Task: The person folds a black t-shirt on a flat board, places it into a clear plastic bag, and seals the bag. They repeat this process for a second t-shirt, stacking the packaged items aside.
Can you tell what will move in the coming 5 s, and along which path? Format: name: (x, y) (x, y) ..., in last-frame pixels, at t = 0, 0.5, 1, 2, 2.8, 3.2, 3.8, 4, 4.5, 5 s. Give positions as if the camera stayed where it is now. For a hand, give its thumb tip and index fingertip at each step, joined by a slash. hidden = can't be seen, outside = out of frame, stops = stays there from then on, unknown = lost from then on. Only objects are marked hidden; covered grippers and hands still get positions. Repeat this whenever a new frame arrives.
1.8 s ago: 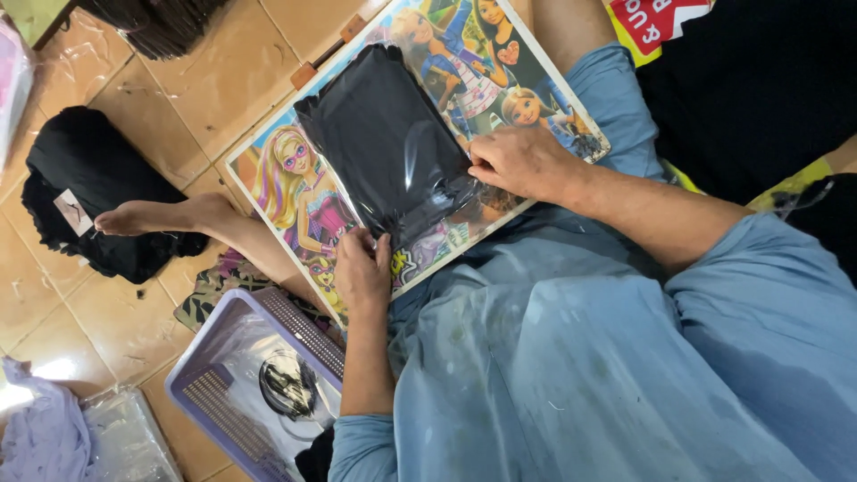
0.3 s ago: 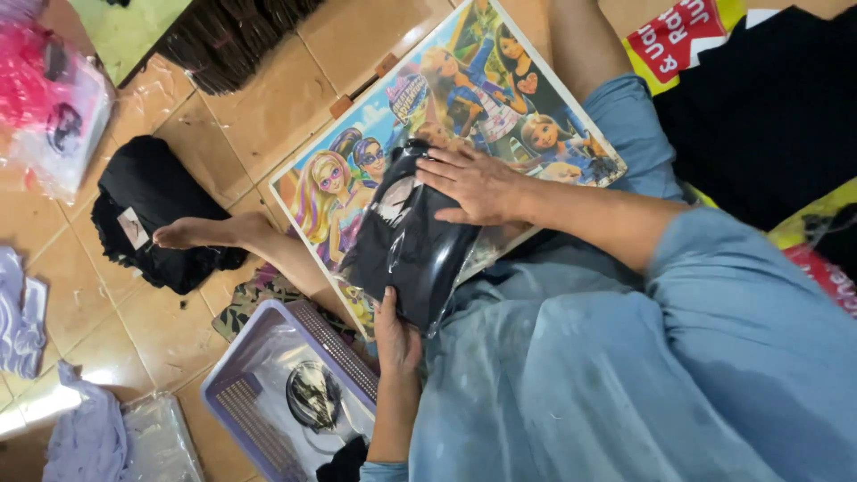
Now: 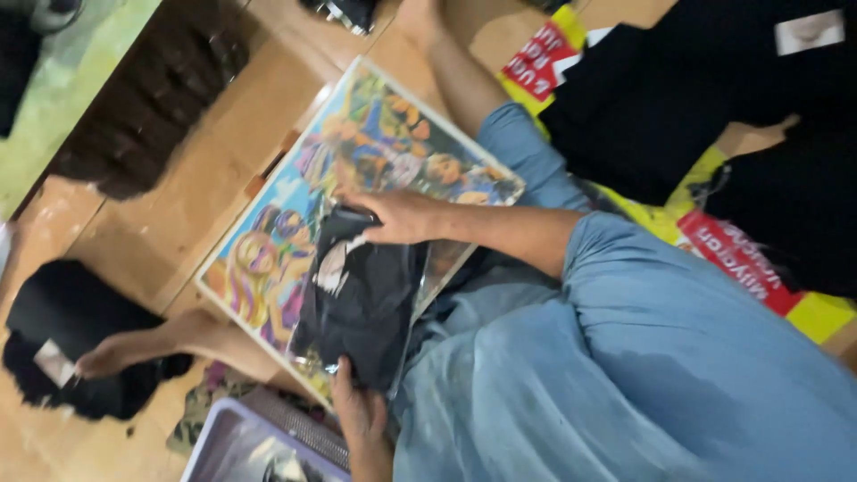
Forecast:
black t-shirt packaged in clear bag: (364, 295) (331, 221) hidden hidden (502, 26) stops
clear plastic bag with black logo: (274, 462) (274, 462) outside outside (274, 291) (317, 275) (310, 257) (314, 254) (328, 235) (329, 230)
folded black t-shirt: (623, 120) (623, 120) (623, 120) (623, 120) (623, 120) (623, 120) (623, 120) (623, 120) (623, 120) (633, 106)
left hand: (342, 360)/(342, 348) (285, 412)/(268, 392) (336, 478)/outside outside (294, 317)/(302, 318) (305, 323)/(300, 328) (399, 273)/(384, 260) (401, 267)/(380, 259) (389, 271)/(379, 269) (389, 267)/(384, 267)
right hand: (363, 235)/(343, 198) (358, 165)/(344, 133) (435, 54)/(427, 54) (421, 140)/(410, 141) (368, 246)/(355, 236) (373, 239)/(359, 201) (413, 268)/(397, 261) (428, 268)/(409, 261) (452, 228)/(433, 214) (692, 130)/(711, 136)

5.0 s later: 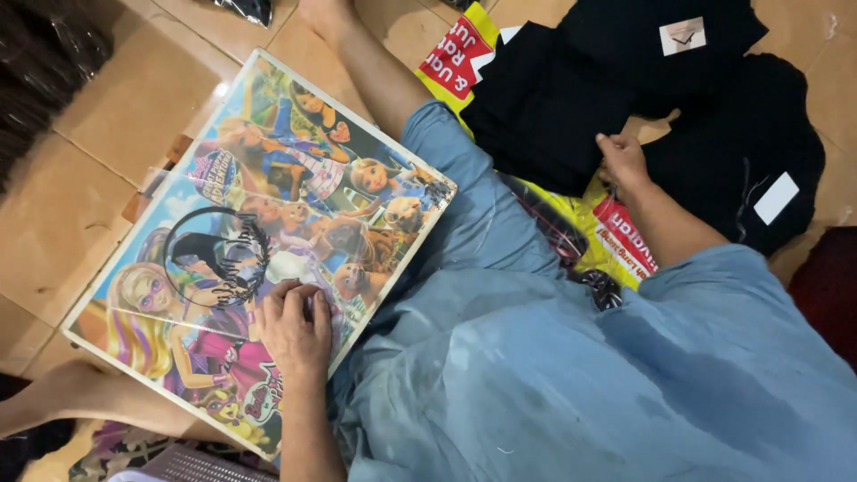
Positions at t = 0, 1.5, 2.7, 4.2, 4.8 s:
clear plastic bag with black logo: (241, 268) (226, 264) (173, 323) stops
folded black t-shirt: (546, 110) (532, 106) (288, 236) (372, 292) (377, 293)
left hand: (318, 294)/(313, 294) (313, 291)/(310, 290) (329, 293)/(332, 262) (322, 319)/(300, 297) (319, 319)/(303, 303)
right hand: (598, 132)/(613, 136) (534, 83)/(548, 88) (322, 215)/(318, 216) (359, 237)/(347, 189) (360, 240)/(337, 198)

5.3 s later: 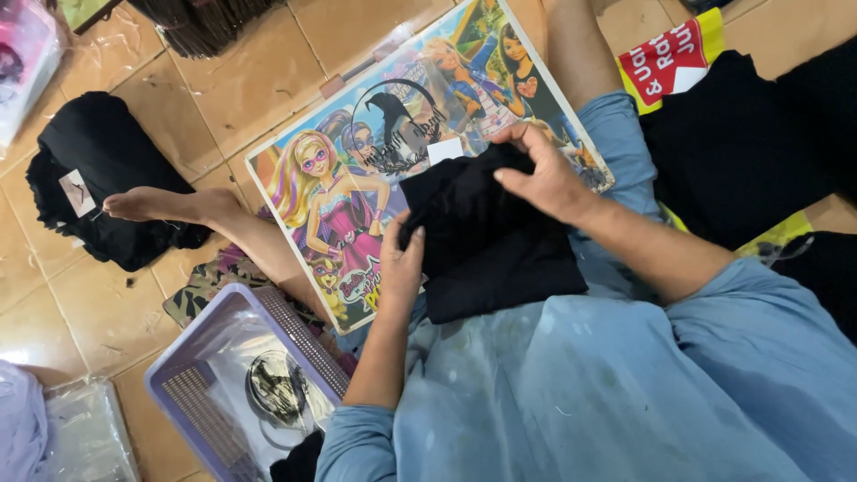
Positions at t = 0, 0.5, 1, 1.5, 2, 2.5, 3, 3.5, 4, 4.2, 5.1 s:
clear plastic bag with black logo: (402, 138) (402, 138) (402, 138) (402, 138) (402, 138) (416, 163) (390, 168) (385, 175) (377, 185) (392, 171) (435, 125)
folded black t-shirt: (489, 234) (494, 254) (500, 231) (488, 242) (469, 244) (503, 189) (535, 179) (534, 179) (499, 213) (503, 222) (481, 204)
left hand: (422, 228)/(412, 208) (452, 235)/(444, 193) (445, 230)/(437, 199) (436, 211)/(431, 192) (440, 215)/(425, 208) (406, 206)/(407, 190) (450, 213)/(441, 201) (442, 204)/(438, 203) (396, 188)/(398, 187) (423, 197)/(422, 196) (401, 216)/(418, 219)
right hand: (495, 181)/(495, 139) (461, 229)/(461, 164) (492, 186)/(493, 138) (472, 206)/(471, 155) (455, 244)/(458, 172) (500, 185)/(498, 153) (538, 167)/(528, 145) (538, 166)/(525, 146) (493, 204)/(484, 183) (474, 202)/(461, 178) (473, 181)/(476, 179)

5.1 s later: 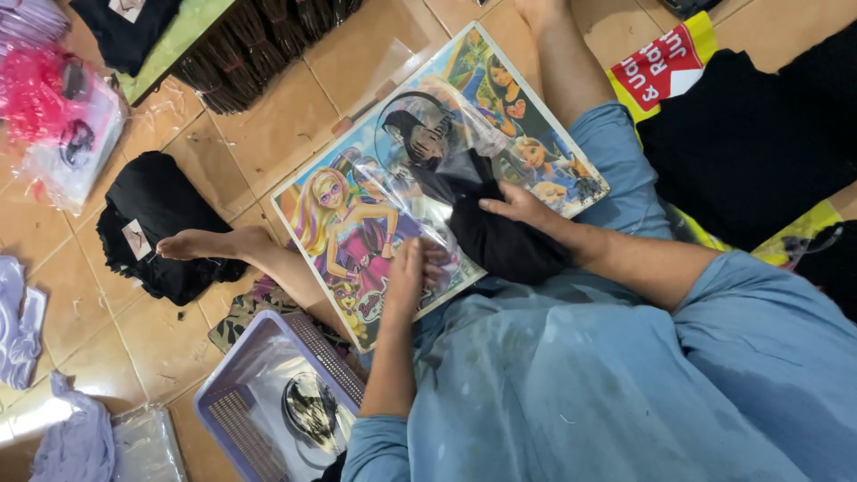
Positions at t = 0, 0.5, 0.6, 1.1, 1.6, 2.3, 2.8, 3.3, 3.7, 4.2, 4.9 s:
clear plastic bag with black logo: (422, 154) (394, 162) (391, 162) (369, 178) (367, 177) (377, 160) (379, 147) (381, 155) (384, 159) (384, 188) (402, 162)
folded black t-shirt: (489, 221) (473, 205) (469, 208) (462, 216) (453, 208) (457, 209) (430, 216) (416, 205) (421, 208) (388, 188) (399, 155)
left hand: (411, 238)/(428, 239) (434, 246)/(440, 251) (434, 244)/(441, 250) (433, 247)/(440, 249) (431, 249)/(439, 247) (421, 243)/(434, 246) (406, 262)/(400, 257) (423, 264)/(424, 247) (453, 279)/(436, 246) (466, 270)/(440, 237) (469, 281)/(457, 246)
right hand: (479, 199)/(482, 197) (447, 194)/(454, 177) (443, 196)/(433, 172) (443, 195)/(431, 185) (413, 189)/(385, 161) (401, 227)/(373, 193) (466, 216)/(456, 180) (473, 269)/(440, 231) (486, 248)/(458, 237) (426, 202)/(403, 189) (406, 191)/(375, 173)

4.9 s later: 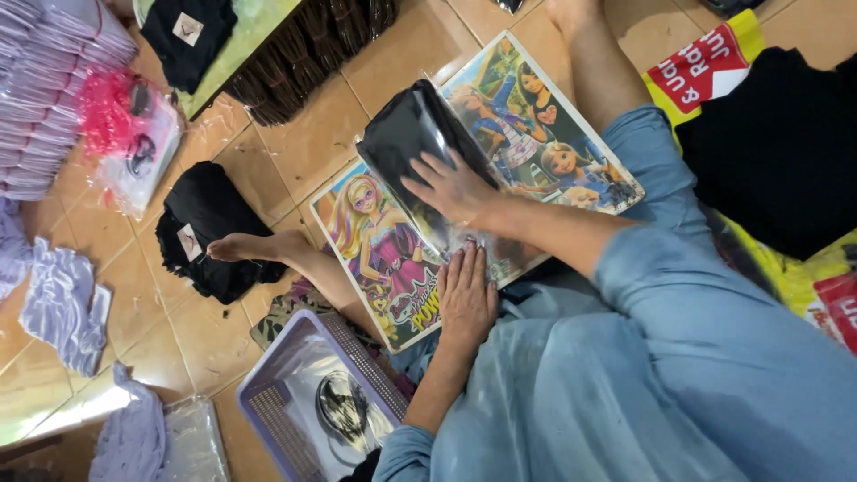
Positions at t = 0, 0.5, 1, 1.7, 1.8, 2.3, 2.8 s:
clear plastic bag with black logo: (428, 167) (446, 207) (437, 207) (425, 194) (423, 187) stops
folded black t-shirt: (426, 161) (443, 203) (435, 199) (423, 188) (421, 183) (420, 177) (419, 174)
left hand: (494, 284)/(482, 249) (439, 229)/(420, 200) (467, 221)/(445, 181) (444, 266)/(455, 244) (442, 264)/(454, 240) (444, 260)/(461, 239) (444, 261)/(460, 238)
right hand: (433, 195)/(402, 178) (485, 244)/(445, 241) (523, 251)/(507, 243) (502, 227)/(483, 217) (493, 222)/(481, 215) (488, 266)/(487, 264) (491, 272)/(484, 260)

